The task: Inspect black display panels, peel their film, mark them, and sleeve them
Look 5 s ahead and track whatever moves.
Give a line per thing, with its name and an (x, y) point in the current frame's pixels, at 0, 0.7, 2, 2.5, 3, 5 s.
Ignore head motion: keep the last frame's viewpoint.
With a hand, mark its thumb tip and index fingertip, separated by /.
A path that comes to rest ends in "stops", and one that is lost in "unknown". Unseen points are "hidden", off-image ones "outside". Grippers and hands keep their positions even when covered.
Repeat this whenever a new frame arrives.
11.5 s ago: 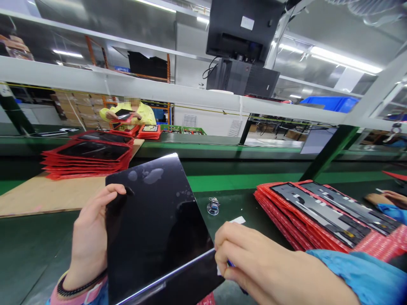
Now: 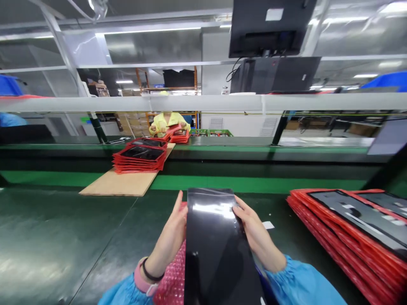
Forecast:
black display panel: (218, 252) (191, 241) hidden (286, 92) hidden hidden
red bubble-wrap sleeve: (174, 275) (174, 275) hidden (299, 92) stops
black display panel: hidden hidden hidden hidden (203, 231) (221, 183)
left hand: (187, 206)/(186, 194) (173, 234)/(171, 240) unknown
right hand: (232, 205)/(229, 193) (204, 225)/(206, 215) unknown

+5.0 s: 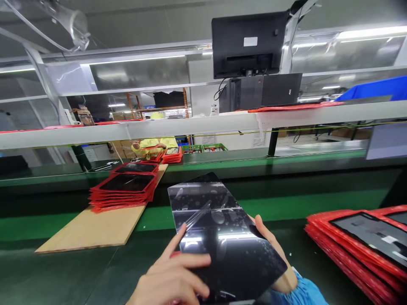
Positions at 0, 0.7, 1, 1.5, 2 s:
black display panel: (223, 240) (230, 243) (228, 241) (219, 250) (168, 235)
clear protective film: (219, 237) (222, 232) (217, 223) (206, 225) (177, 227)
left hand: (194, 286)/(202, 280) (217, 300)/(201, 240) (183, 242)/(187, 251) (177, 229)/(177, 233) (138, 258)/(142, 261)
right hand: (251, 213)/(236, 211) (260, 212)/(237, 206) (265, 215)/(239, 210) (252, 219)/(229, 216) outside/(216, 220)

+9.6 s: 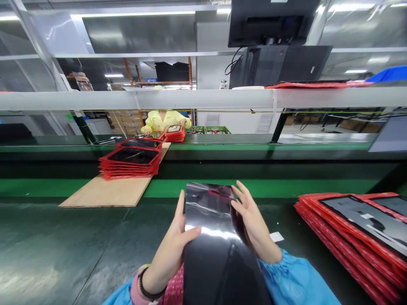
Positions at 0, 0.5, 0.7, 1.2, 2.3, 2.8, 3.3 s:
black display panel: (218, 250) (193, 255) (194, 253) (194, 252) (154, 248) (121, 263) (121, 263)
red bubble-wrap sleeve: (175, 288) (175, 288) (175, 288) (175, 288) (183, 249) (147, 259) (147, 259)
left hand: (201, 223)/(184, 192) (179, 241)/(174, 231) (179, 245)/(176, 232) (175, 239)/(177, 231) (134, 237)/(139, 223) (126, 245)/(125, 232) (164, 295)/(165, 268)
right hand: (231, 200)/(236, 182) (247, 218)/(238, 209) (254, 221)/(241, 207) (255, 226)/(246, 206) (235, 251)/(229, 245) (229, 252)/(224, 243) (212, 247)/(209, 241)

